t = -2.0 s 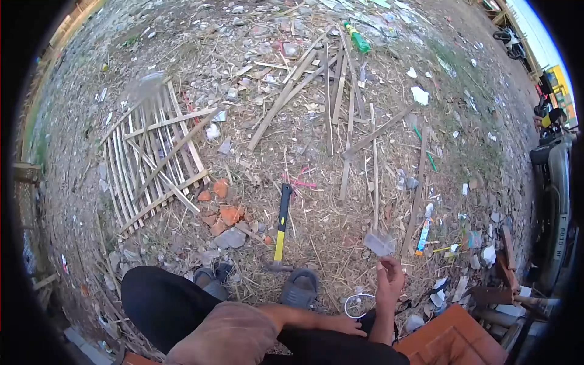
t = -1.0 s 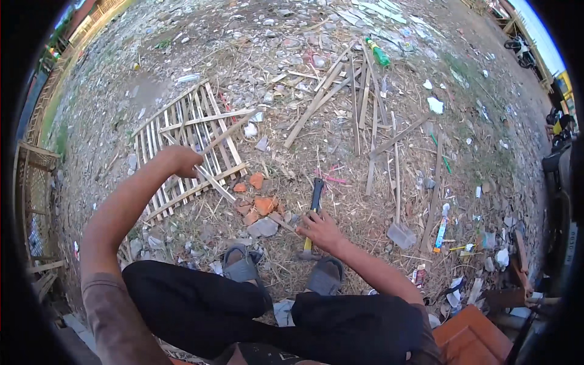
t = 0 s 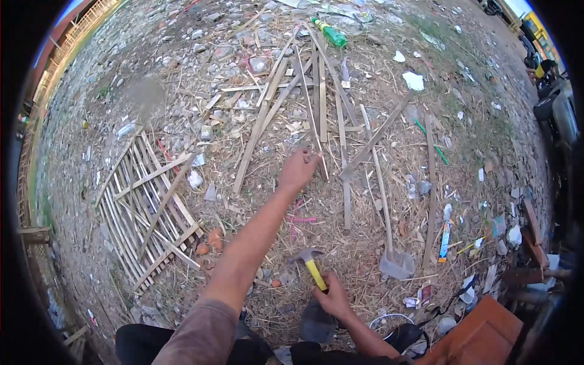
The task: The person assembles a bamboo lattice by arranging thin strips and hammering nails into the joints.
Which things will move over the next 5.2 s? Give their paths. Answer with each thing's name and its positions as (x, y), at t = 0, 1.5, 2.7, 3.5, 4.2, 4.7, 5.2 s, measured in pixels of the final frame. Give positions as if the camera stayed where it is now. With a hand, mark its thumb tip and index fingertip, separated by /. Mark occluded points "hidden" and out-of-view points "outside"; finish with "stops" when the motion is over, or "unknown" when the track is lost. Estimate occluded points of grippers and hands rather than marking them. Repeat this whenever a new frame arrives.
yellow and black claw hammer: (317, 276) (317, 273) (326, 257) (323, 278) (323, 276) (321, 272) (322, 270)
wide pale bamboo strip: (311, 116) (301, 145) (300, 133) (152, 226) (147, 209) (153, 200) (156, 208)
left hand: (320, 158)/(305, 153) (286, 224)/(284, 213) (298, 262)/(292, 235) (139, 104)/(178, 120) (124, 159)/(120, 162) (158, 194)/(157, 190) (160, 203)/(157, 202)
right hand: (314, 288)/(322, 276) (311, 277)/(318, 266) (301, 242)/(307, 230) (322, 267)/(321, 259) (323, 274)/(327, 265) stops

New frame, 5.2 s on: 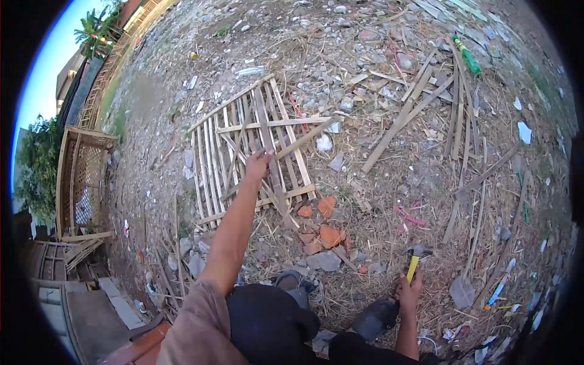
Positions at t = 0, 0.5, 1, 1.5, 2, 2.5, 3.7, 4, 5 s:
yellow and black claw hammer: (412, 272) (409, 274) (404, 275) (398, 274) (397, 270) (403, 268) (409, 274) (403, 267) (397, 271)
wide pale bamboo strip: (271, 155) (273, 157) (396, 137) (450, 164) stops
brown bamboo strip: (396, 123) (396, 123) (396, 123) (396, 123) (408, 96) (382, 107) (274, 149) (303, 90) (425, 122)
left hand: (272, 152)/(267, 150) (272, 146)/(267, 144) (396, 139)/(390, 130) (383, 149)/(381, 125) (372, 131)/(373, 123) (369, 137)/(366, 120) (286, 178)/(273, 167) (297, 156)/(288, 139) (453, 190)/(449, 179)
right hand: (402, 275)/(409, 269) (400, 276)/(407, 271) (397, 276)/(401, 272) (392, 276)/(397, 270) (391, 273)/(398, 265) (395, 271)/(401, 263) (400, 274)/(406, 266) (395, 273)/(402, 263) (389, 274)/(396, 265)

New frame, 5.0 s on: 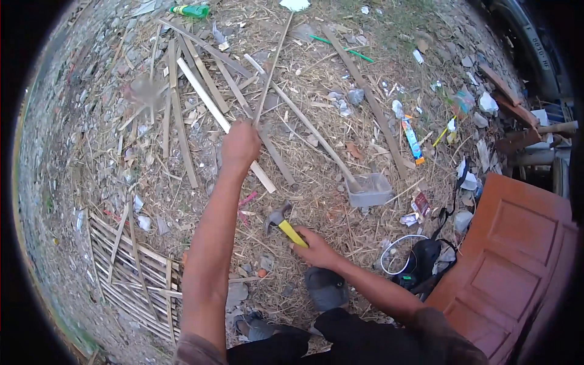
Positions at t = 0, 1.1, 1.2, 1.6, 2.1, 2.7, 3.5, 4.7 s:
dark weathered bamboo strip: (273, 71) (135, 271) (134, 267) (131, 263) (128, 235) (259, 89) (268, 88) (268, 88)
thin curved bamboo strip: (306, 120) (306, 120) (306, 120) (306, 120) (306, 120) (297, 117) (323, 85) (145, 276)
left hand: (258, 129)/(248, 124) (173, 283)/(169, 275) (173, 282)/(170, 274) (171, 279)/(170, 274) (175, 264)/(172, 256) (290, 158)/(275, 145) (162, 260)/(157, 248) (163, 280)/(165, 272)
right hand: (291, 247)/(290, 232) (299, 233)/(300, 225) (300, 232)/(301, 224) (295, 236)/(295, 228) (294, 238)/(292, 226) (329, 181)/(334, 165) (364, 149)/(366, 143) (295, 265)/(292, 260)

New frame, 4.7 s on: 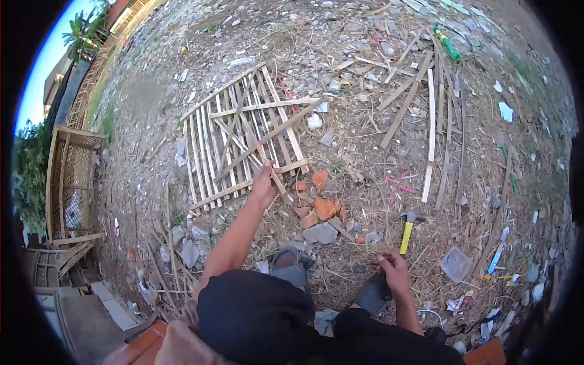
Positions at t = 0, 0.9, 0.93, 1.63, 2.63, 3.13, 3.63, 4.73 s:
thin curved bamboo strip: (256, 146) (266, 135) (266, 135) (270, 134) (394, 182) (444, 147) (449, 145) (379, 157)
grey bamboo strip: (448, 148) (448, 148) (448, 148) (448, 148) (448, 148) (448, 148) (448, 148) (361, 139)
left hand: (269, 164)/(276, 163) (278, 165)/(271, 158) (278, 166)/(270, 157) (279, 162)/(272, 153) (360, 236)/(362, 224) (344, 241)/(347, 237) (340, 241)/(342, 237) (360, 206)/(368, 211)
right hand: (380, 258)/(379, 253) (378, 258)/(377, 252) (378, 258)/(378, 252) (376, 259)/(376, 253) (365, 246)/(362, 240) (431, 194)/(431, 196) (439, 195)/(446, 194) (352, 243)/(365, 226)

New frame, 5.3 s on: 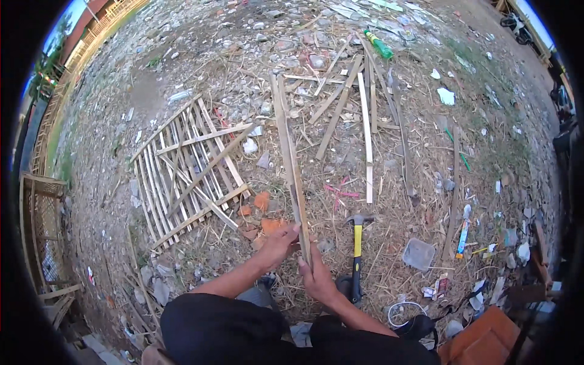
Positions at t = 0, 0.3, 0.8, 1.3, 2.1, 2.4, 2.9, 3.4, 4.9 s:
brown bamboo strip: (339, 108) (339, 108) (339, 108) (340, 106) (355, 158) (355, 160) (351, 163) (354, 160) hidden
thin curved bamboo strip: (297, 173) (286, 179) (396, 152) (401, 168) (363, 162) (362, 163) (357, 170) (359, 168) (435, 166)
grey bamboo strip: (287, 160) (280, 165) (389, 147) (396, 162) hidden hidden hidden hidden hidden
narrow light bamboo strip: (328, 100) (328, 100) (328, 100) (328, 100) (328, 100) (328, 100) (328, 100) (328, 100) (344, 90)
left hand: (294, 225)/(306, 228) (293, 232)/(302, 237) (284, 205)/(285, 199) (326, 154)/(317, 143) (341, 224)/(346, 223) (338, 222)/(343, 219) (332, 222)/(336, 215) (336, 225)/(339, 216) (313, 127)/(310, 120)
right hand: (302, 263)/(310, 242) (297, 268)/(304, 245) (381, 217)/(391, 203) (375, 240)/(383, 229) (348, 222)/(354, 212) (346, 221)/(349, 212) (341, 220)/(341, 216) (342, 217)/(345, 215) (415, 224)/(421, 220)

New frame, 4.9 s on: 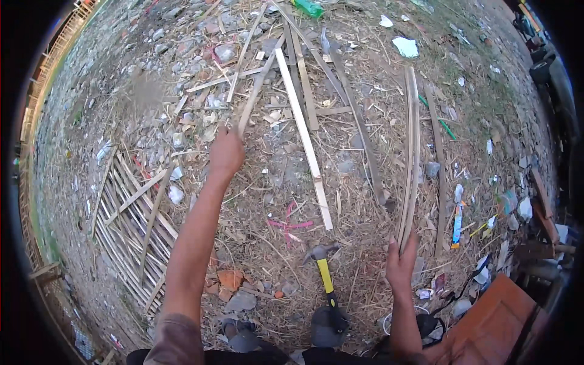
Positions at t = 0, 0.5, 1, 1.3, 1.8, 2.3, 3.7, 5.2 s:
thin curved bamboo strip: (412, 155) (357, 150) (312, 164) (306, 170) (305, 135) (154, 168) (136, 307) (153, 232)
narrow light bamboo strip: (258, 84) (284, 151) (294, 171) (280, 170) (289, 147) hidden hidden hidden
left hand: (239, 140)/(235, 132) (299, 235)/(299, 227) (309, 253)/(310, 241) (307, 274)/(306, 260) (302, 265)/(303, 255) (137, 264)/(135, 121) (138, 288)/(122, 277) (156, 292)/(110, 220)
right hand: (395, 239)/(403, 230) (349, 242)/(355, 239) (316, 245)/(324, 239) (311, 265)/(316, 253) (302, 253)/(307, 237) (256, 263)/(254, 235) (260, 258)/(249, 229) (241, 257)/(251, 218)

